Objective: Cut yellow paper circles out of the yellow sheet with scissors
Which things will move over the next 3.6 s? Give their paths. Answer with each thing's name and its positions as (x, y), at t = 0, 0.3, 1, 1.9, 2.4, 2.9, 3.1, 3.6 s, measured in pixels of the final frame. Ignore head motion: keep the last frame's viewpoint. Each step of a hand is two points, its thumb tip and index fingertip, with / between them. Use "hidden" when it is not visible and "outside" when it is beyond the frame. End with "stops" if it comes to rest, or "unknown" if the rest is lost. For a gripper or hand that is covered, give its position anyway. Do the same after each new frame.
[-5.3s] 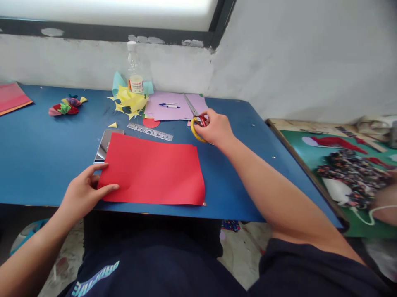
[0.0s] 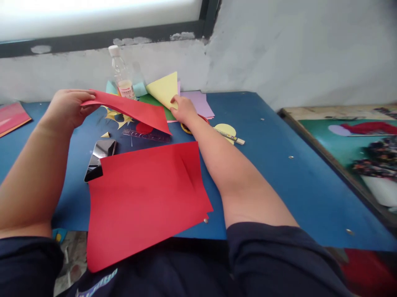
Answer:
red paper sheet: hidden (140, 110) (149, 107) (151, 95) (154, 91) (147, 82) (151, 84) (167, 101)
bunch of yellow and purple paper sheets: (166, 89) (164, 85) (169, 78) (174, 68) (177, 63) (179, 63) (177, 62) (181, 62)
right hand: (170, 107)/(169, 103) (172, 105)/(168, 102) (173, 103)/(169, 99) (173, 96)/(169, 92) (173, 95)/(171, 89) (176, 92)/(170, 87) (174, 91)/(169, 89) (179, 95)/(171, 88)

